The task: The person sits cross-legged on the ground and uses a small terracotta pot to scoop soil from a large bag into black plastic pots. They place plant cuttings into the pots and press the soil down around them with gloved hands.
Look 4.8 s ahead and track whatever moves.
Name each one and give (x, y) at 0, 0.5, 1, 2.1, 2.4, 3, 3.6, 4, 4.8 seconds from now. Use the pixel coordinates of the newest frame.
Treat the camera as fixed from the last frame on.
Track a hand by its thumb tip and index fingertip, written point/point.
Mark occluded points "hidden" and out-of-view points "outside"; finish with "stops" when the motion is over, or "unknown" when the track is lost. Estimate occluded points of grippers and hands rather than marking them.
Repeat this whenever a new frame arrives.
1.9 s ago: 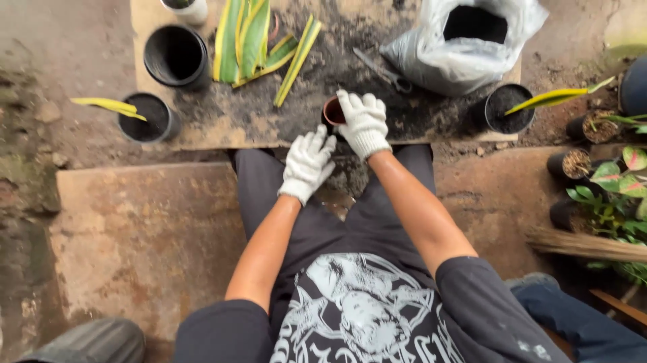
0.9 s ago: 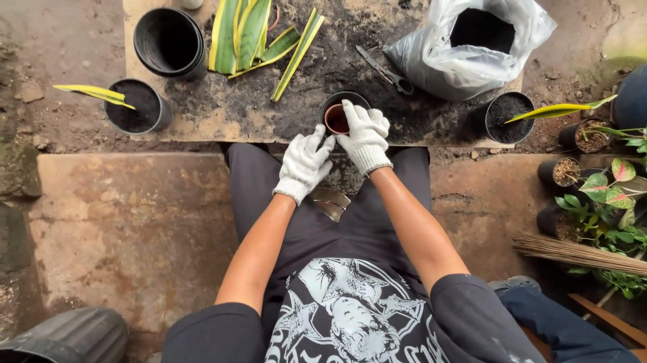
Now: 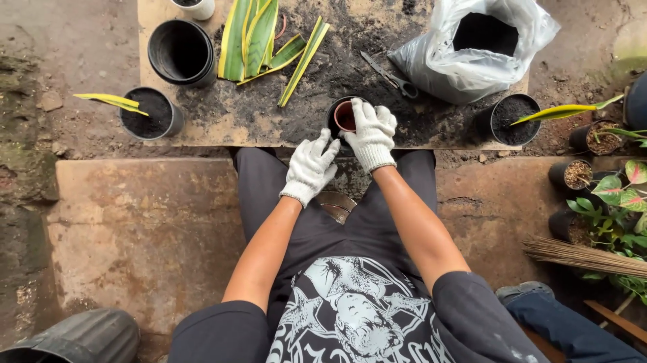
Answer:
small terracotta pot: (349, 116) (341, 114) (394, 93) (349, 116) (373, 108) (407, 134) (396, 125) (431, 105) (491, 50)
left hand: (332, 166)/(335, 144) (333, 169)/(337, 143) (333, 167)/(335, 138) (337, 173)/(338, 141) (341, 174)/(341, 141) (345, 177)/(337, 140) (393, 129)/(387, 112) (422, 98)/(422, 82) (485, 78)/(471, 70)
right hand: (344, 134)/(356, 98) (339, 133)/(349, 98) (387, 110)/(414, 68) (344, 132)/(357, 95) (361, 122)/(393, 86) (390, 144)/(433, 112) (380, 138)/(419, 99) (431, 113)/(456, 87) (489, 61)/(498, 59)

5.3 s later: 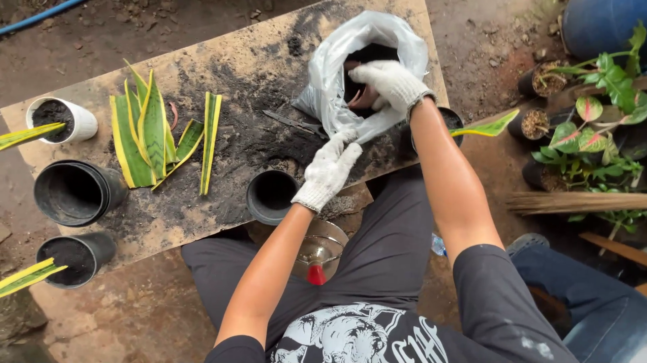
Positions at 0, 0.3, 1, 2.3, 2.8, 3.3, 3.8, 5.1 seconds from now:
small terracotta pot: (362, 87) (366, 87) (378, 92) (279, 180) (269, 189) (279, 180) (290, 173) (290, 193)
left hand: (354, 152)/(354, 135) (356, 157)/(354, 135) (304, 207)/(295, 179) (272, 231)/(260, 210) (271, 232)/(262, 211) (271, 234)/(261, 213) (271, 233)/(262, 212) (270, 231)/(257, 210)
right hand: (357, 75)/(356, 82) (369, 82)/(366, 73) (396, 93)/(376, 68) (278, 186)/(293, 152) (267, 197)/(278, 162) (279, 185)/(291, 153) (292, 183)/(310, 152) (295, 201)/(305, 168)

